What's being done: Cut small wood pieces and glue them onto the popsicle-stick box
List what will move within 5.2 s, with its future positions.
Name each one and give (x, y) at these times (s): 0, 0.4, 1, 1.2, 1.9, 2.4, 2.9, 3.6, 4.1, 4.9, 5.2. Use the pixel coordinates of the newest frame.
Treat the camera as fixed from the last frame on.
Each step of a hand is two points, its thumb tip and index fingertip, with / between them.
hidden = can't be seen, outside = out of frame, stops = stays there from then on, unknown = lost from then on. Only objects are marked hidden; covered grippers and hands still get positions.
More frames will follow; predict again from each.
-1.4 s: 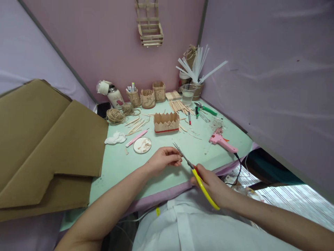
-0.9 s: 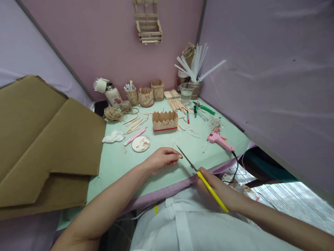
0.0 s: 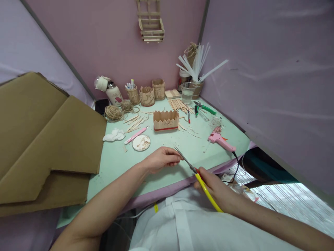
scissors with yellow and red handles: (196, 172) (200, 172) (198, 169) (198, 170) (198, 164) (193, 165) (193, 168) (193, 171) (191, 169) (195, 164) (198, 162)
small wood piece: (181, 157) (182, 158) (178, 154) (178, 154) (179, 147) (180, 152) (179, 156) (179, 158) (178, 158) (160, 153) (159, 150)
left hand: (183, 159)/(182, 161) (184, 159)/(183, 161) (181, 157)/(183, 157) (181, 158)/(184, 158) (180, 149)/(180, 149) (182, 154)/(181, 155) (183, 156)/(181, 159) (183, 159)/(180, 161) (182, 160)/(180, 164) (159, 153)/(159, 154) (158, 147)/(159, 150)
right hand: (195, 183)/(202, 183) (198, 182)/(206, 185) (198, 182)/(205, 178) (197, 182)/(205, 178) (195, 175)/(205, 177) (192, 176)/(201, 176) (190, 176)/(201, 179) (187, 179)/(200, 185) (186, 177)/(200, 183) (192, 172)/(205, 180) (195, 171)/(208, 182)

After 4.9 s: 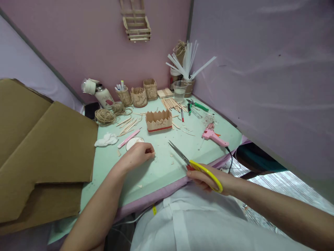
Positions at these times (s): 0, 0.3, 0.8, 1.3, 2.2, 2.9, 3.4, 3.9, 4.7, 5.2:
scissors with yellow and red handles: (189, 163) (193, 161) (191, 162) (187, 160) (183, 162) (183, 162) (184, 162) (189, 161) (189, 165) (194, 153)
small wood piece: (172, 155) (172, 155) (172, 155) (168, 148) (166, 146) (169, 147) (170, 148) (173, 151) (170, 150) (175, 155)
left hand: (154, 155)/(154, 156) (153, 149)/(153, 152) (170, 155)/(173, 157) (169, 149)/(169, 147) (168, 149)/(167, 145) (170, 150)/(172, 149) (172, 150)/(173, 149) (175, 151)/(174, 152) (174, 154)/(175, 152) (177, 155)/(176, 156)
right hand: (187, 172)/(200, 179) (190, 171)/(203, 181) (187, 172)/(198, 177) (182, 170)/(191, 171) (177, 175)/(185, 166) (180, 172)/(187, 169) (181, 172)/(188, 168) (188, 172)/(194, 169) (189, 172)/(194, 169) (185, 165)/(193, 162)

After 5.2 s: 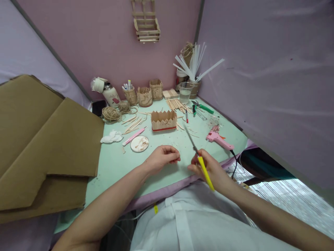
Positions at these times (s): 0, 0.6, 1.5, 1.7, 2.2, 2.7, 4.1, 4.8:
scissors with yellow and red handles: (198, 154) (195, 153) (183, 157) (184, 157) (184, 157) (184, 158) (189, 158) (189, 158)
small wood piece: (179, 155) (180, 157) (170, 146) (170, 146) (171, 147) stops
left hand: (181, 155)/(180, 156) (181, 157)/(180, 159) (172, 145)/(172, 144) (172, 146)/(172, 144) (173, 145)/(173, 144) (174, 146)/(174, 144) (174, 151)/(174, 148) (175, 149)/(173, 148)
right hand: (189, 165)/(197, 163) (182, 157)/(186, 153) (179, 169)/(186, 161) (179, 170)/(187, 162) (180, 171)/(188, 162) (180, 169)/(187, 164) (188, 170)/(195, 162) (188, 169)/(195, 163)

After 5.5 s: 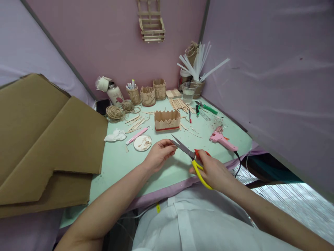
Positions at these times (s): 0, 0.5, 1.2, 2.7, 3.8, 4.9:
scissors with yellow and red handles: (194, 157) (193, 157) (194, 158) (200, 148) (187, 154) (191, 154)
small wood piece: (175, 146) (175, 147) (175, 146) (182, 153) (172, 145) (175, 145)
left hand: (177, 147)/(176, 145) (179, 149)/(178, 147) (179, 150)/(179, 147) (184, 154)/(182, 156) (175, 145)/(175, 142) (176, 145)/(175, 145)
right hand: (191, 167)/(197, 161) (191, 166)/(197, 161) (195, 165)/(198, 161) (183, 155)/(191, 150) (181, 167)/(191, 158) (187, 165)/(195, 161)

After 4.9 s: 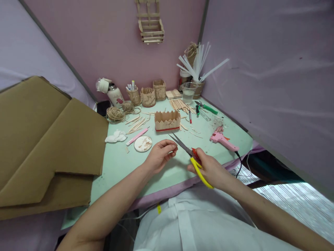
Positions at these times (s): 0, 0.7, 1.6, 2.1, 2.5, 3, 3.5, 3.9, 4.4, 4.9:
scissors with yellow and red handles: (192, 155) (194, 157) (195, 158) (198, 149) (202, 147) (202, 146) (199, 144) (198, 144) (197, 145) (194, 146)
small wood piece: (176, 146) (173, 147) (174, 147) (182, 155) (182, 153) (181, 152) (163, 145) hidden hidden hidden
small wood piece: hidden hidden hidden hidden hidden hidden hidden hidden (165, 145) (170, 141)
left hand: (177, 145)/(175, 146) (175, 151)/(177, 148) (178, 151)/(179, 149) (184, 157)/(182, 159) (183, 154)/(183, 156) (182, 152)/(181, 154) (162, 144)/(163, 147) (160, 143)/(160, 145) (163, 145)/(165, 147) (171, 141)/(171, 139)
right hand: (187, 165)/(196, 162) (191, 169)/(199, 162) (197, 166)/(200, 165) (184, 156)/(186, 151) (184, 155)/(195, 152) (186, 153)/(190, 149) (188, 152)/(197, 150) (187, 153)/(195, 151) (187, 154)/(195, 152) (187, 155)/(192, 153)

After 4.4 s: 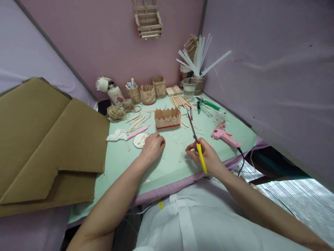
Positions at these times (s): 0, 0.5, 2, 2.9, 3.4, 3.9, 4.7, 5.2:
scissors with yellow and red handles: (197, 142) (194, 143) (187, 151) stops
small wood piece: (165, 143) (170, 138) (169, 141) (170, 142) (170, 142) (170, 143) (169, 139) (169, 139)
left hand: (163, 143)/(165, 144) (171, 139)/(170, 136) (173, 141)/(171, 140) (173, 141)/(172, 139) (173, 141)/(172, 140) (174, 142)/(173, 141) (172, 142)/(167, 134) (172, 142)/(167, 134)
right hand: (187, 151)/(195, 149) (187, 152)/(192, 150) (182, 160)/(191, 153) stops

